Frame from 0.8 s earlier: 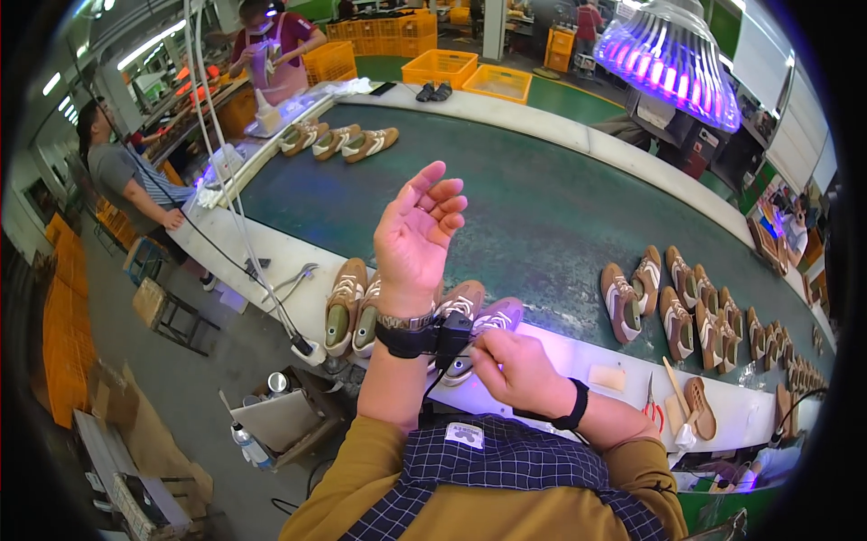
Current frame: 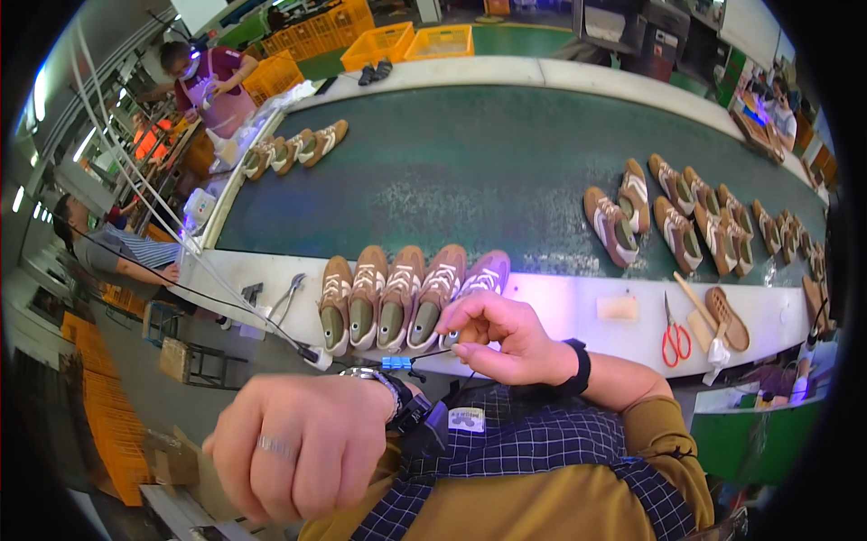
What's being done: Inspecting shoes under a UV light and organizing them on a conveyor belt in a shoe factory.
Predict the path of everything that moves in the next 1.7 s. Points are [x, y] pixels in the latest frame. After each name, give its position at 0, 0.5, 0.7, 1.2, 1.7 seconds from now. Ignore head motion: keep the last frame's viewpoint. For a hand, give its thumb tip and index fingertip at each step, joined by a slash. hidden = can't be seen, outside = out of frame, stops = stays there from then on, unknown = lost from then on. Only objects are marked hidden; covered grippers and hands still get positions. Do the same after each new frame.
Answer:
small blue cable clip: [396, 362] [416, 368] [430, 361] [446, 296] [473, 369]
left hand: [194, 436]/[257, 503] [252, 487]/[315, 532] [264, 454]/[330, 506] [608, 406]/[606, 408] [565, 256]/[558, 249]
right hand: [459, 350]/[450, 327] [442, 376]/[416, 345] [449, 372]/[420, 343] [462, 301]/[437, 300] [486, 395]/[457, 375]

